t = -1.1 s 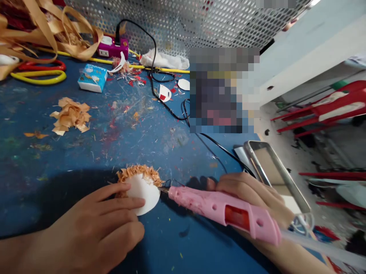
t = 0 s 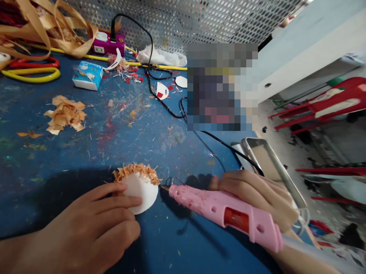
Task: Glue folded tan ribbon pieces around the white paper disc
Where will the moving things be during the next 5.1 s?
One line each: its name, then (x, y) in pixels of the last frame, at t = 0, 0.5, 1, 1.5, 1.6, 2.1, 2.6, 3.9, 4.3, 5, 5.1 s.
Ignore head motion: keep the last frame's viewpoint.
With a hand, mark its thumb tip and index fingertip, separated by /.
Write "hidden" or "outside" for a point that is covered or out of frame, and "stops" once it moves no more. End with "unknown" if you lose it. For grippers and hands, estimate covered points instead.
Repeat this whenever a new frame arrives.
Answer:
pink hot glue gun: (226, 212) (203, 179) (189, 160) stops
small tan ribbon piece: hidden hidden (137, 224) (134, 223) (135, 226) (156, 187) (154, 186) (153, 183) stops
pile of cut tan ribbon pieces: (66, 114) (66, 114) (66, 114) (66, 114) (66, 114) (66, 114) (66, 114) (66, 114) (65, 130) (62, 166) (63, 166)
left hand: (130, 227)/(135, 237) (123, 227)/(135, 240) (125, 214)/(131, 223) (126, 220)/(129, 231) (125, 221)/(128, 235) (131, 215)/(143, 207) (131, 216)/(145, 206) (84, 143)/(93, 141) (84, 135)/(92, 124) (64, 143)/(72, 147) (74, 147)/(76, 150)

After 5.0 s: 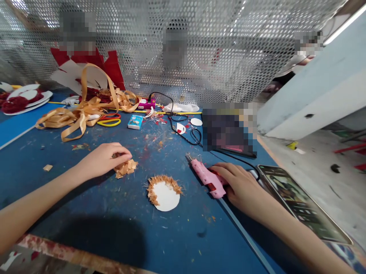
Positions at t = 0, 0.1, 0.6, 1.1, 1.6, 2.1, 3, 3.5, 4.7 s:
pile of cut tan ribbon pieces: (126, 167) (126, 168) (128, 166) (125, 155) (125, 156) (130, 162) stops
left hand: (132, 154)/(130, 158) (135, 157)/(131, 160) (139, 153)/(137, 160) (130, 135)/(133, 137) (123, 128)/(128, 131) (128, 136)/(130, 139) (153, 162)/(159, 163) (156, 178)/(159, 164) (127, 142)/(129, 143)
right hand: (227, 183)/(206, 170) (228, 182)/(207, 171) (228, 182)/(207, 170) (227, 182)/(206, 169) (226, 182)/(207, 169) (227, 183)/(207, 170) (222, 179)/(208, 168) (154, 180)/(155, 181) (162, 185)/(162, 185)

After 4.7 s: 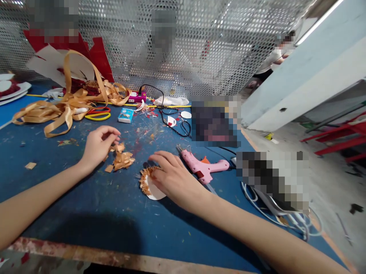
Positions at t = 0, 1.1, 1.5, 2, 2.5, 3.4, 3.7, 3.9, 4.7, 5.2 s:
pink hot glue gun: (198, 167) (199, 166) (220, 163) (244, 169) (220, 195) (211, 199) (210, 199) (211, 199) (201, 197) (214, 144)
small tan ribbon piece: (116, 142) (169, 185) (167, 190) (169, 192) (170, 201) stops
left hand: (117, 136)/(120, 136) (166, 197)/(167, 188) (161, 192)/(162, 193) (164, 193)/(163, 195) (162, 214)/(165, 206) (159, 212)/(165, 207) (159, 211)/(166, 207) (158, 211)/(165, 207) (147, 212)/(163, 208) (147, 211)/(164, 205)
right hand: (154, 177)/(154, 177) (217, 170)/(197, 160) (224, 164)/(217, 154) (231, 165)/(230, 162) (210, 179)/(220, 189) (209, 181)/(212, 193) (209, 180)/(212, 193) (210, 179)/(212, 192) (213, 176)/(221, 190) (202, 152)/(202, 159)

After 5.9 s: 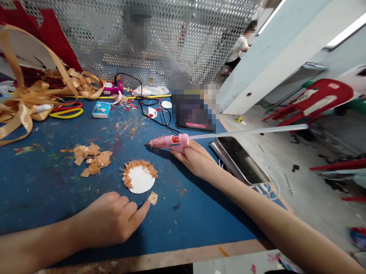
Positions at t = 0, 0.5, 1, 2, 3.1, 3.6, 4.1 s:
small tan ribbon piece: (153, 198) (153, 198) (151, 199) (144, 200) (147, 200) (147, 202) (148, 206)
left hand: (132, 213)/(149, 202) (133, 214)/(148, 205) (135, 212)/(146, 206) (141, 195)/(142, 200) (143, 206)/(148, 199) (142, 203)/(142, 197) (141, 206)/(142, 201)
right hand: (172, 151)/(171, 154) (170, 195)/(168, 196) (158, 193)/(159, 199) (153, 193)/(151, 199) (153, 201)/(151, 206) (151, 203)/(158, 206) (151, 206)/(161, 211)

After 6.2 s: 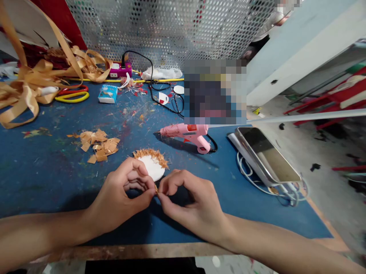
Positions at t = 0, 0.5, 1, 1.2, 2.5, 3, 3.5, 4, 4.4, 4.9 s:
pink hot glue gun: (188, 132) (188, 132) (188, 132) (188, 132) (188, 132) (188, 132) (229, 151) (208, 170) (207, 170) (214, 168)
small tan ribbon piece: (156, 190) (157, 188) (159, 189) (159, 190) (157, 191) (155, 199) hidden hidden hidden hidden
left hand: (154, 190)/(145, 179) (152, 189)/(150, 185) (154, 194)/(149, 186) (155, 191)/(147, 184) (157, 193)/(146, 180) (147, 195)/(158, 200) (144, 190)/(157, 193) (148, 188)/(155, 193) stops
right hand: (162, 192)/(173, 200) (162, 190)/(172, 195) (163, 191)/(181, 189) (161, 191)/(179, 187) (159, 192)/(178, 192) (198, 149)/(211, 145) (206, 154)/(217, 155) (203, 158)/(212, 169) (208, 158)/(212, 168) (216, 152)/(222, 165)

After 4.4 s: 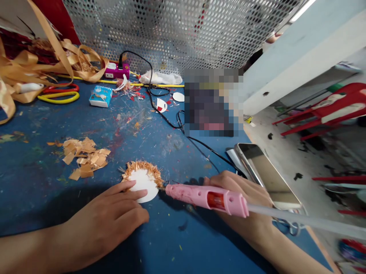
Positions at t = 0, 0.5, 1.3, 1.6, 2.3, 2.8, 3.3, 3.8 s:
pink hot glue gun: (208, 199) (216, 197) (199, 160) stops
small tan ribbon piece: hidden hidden (146, 225) (147, 227) (159, 186) (157, 182) (157, 183) (159, 187)
left hand: (140, 217)/(146, 223) (139, 218)/(145, 222) (144, 236)/(141, 228) (142, 237)/(138, 226) (144, 215)/(154, 203) (144, 217)/(154, 204) (142, 215)/(152, 205) (136, 190)/(133, 165)
right hand: (208, 181)/(213, 194) (219, 178)/(224, 192) (164, 229)/(162, 224) (150, 243)/(149, 238) (166, 189)/(163, 194) (163, 184)/(161, 188) (168, 179)/(173, 183) (247, 118)/(259, 143)

